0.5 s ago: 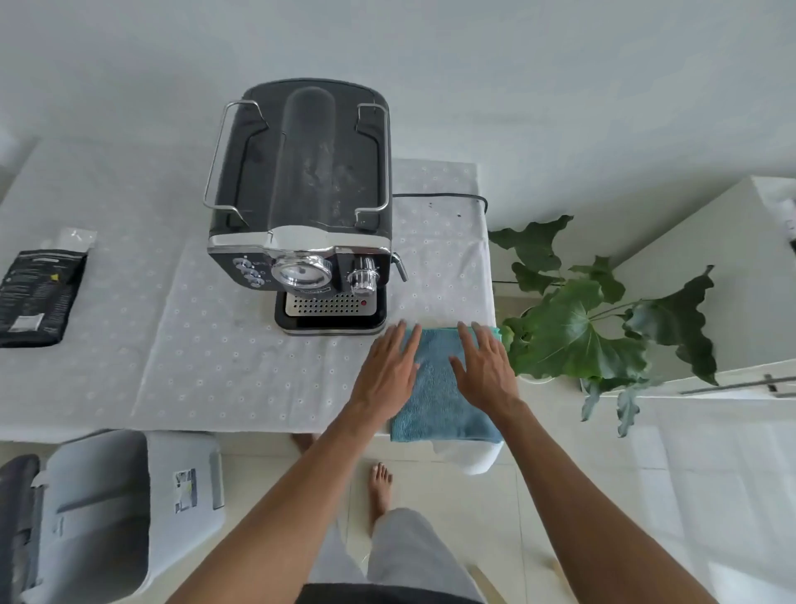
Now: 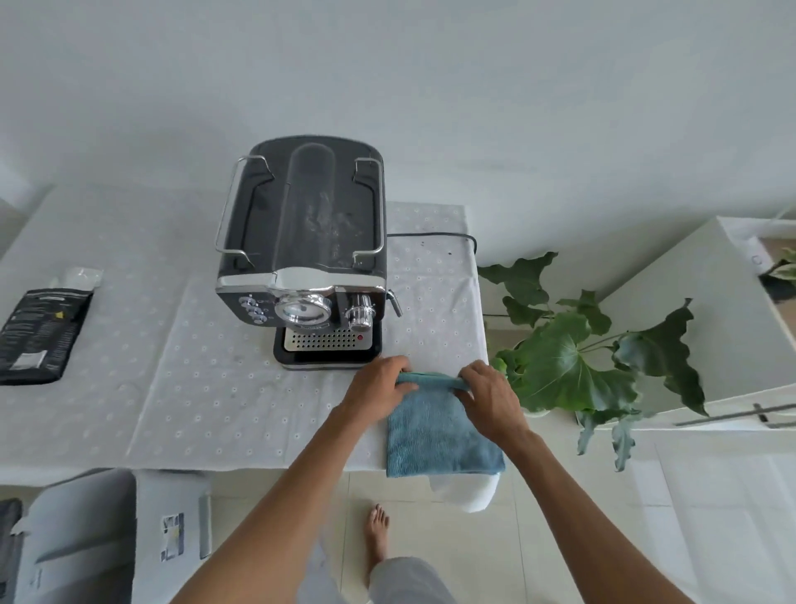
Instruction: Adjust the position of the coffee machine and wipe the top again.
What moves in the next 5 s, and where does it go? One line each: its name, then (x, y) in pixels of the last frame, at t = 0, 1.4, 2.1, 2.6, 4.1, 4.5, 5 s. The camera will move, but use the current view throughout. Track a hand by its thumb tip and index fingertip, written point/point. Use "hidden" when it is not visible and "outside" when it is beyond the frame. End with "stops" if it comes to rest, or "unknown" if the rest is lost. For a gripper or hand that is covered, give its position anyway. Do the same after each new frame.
teal cleaning cloth: (442, 423) (324, 234) (328, 220) (318, 231) (306, 239) (303, 245) (300, 255)
left hand: (417, 385)/(405, 379) (284, 175)/(283, 170) (289, 161)/(295, 149) (283, 162)/(303, 138) (268, 143)/(300, 140) (266, 143)/(300, 141) (267, 191)/(285, 180)
right hand: (456, 390)/(463, 388) (276, 218)/(315, 179) (280, 205)/(315, 162) (268, 218)/(305, 174) (264, 220)/(302, 183) (250, 225)/(300, 194) (302, 188)/(325, 151)

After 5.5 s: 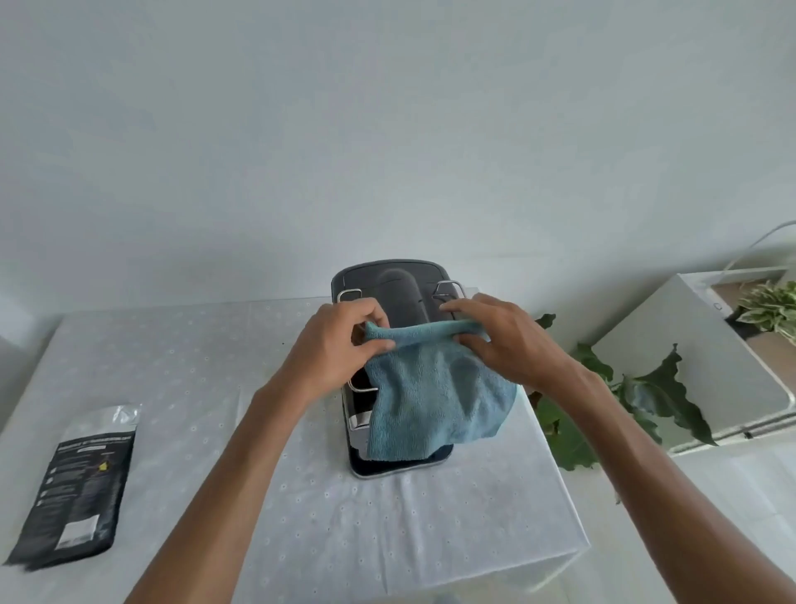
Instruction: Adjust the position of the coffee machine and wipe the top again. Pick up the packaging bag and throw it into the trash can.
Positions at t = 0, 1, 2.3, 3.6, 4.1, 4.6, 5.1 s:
teal cleaning cloth: (435, 386) (551, 561) (522, 515) hidden hidden hidden hidden
black and silver packaging bag: (81, 488) (81, 488) (81, 488) (119, 473) (71, 503) outside outside
left hand: (393, 344)/(384, 336) (521, 558)/(522, 527) (489, 525)/(461, 476) (78, 483)/(57, 466) (17, 523)/outside outside outside
right hand: (455, 335)/(443, 307) (586, 538)/(568, 478) (518, 497)/(526, 445) (118, 468)/(142, 454) (57, 488)/(65, 438) outside outside

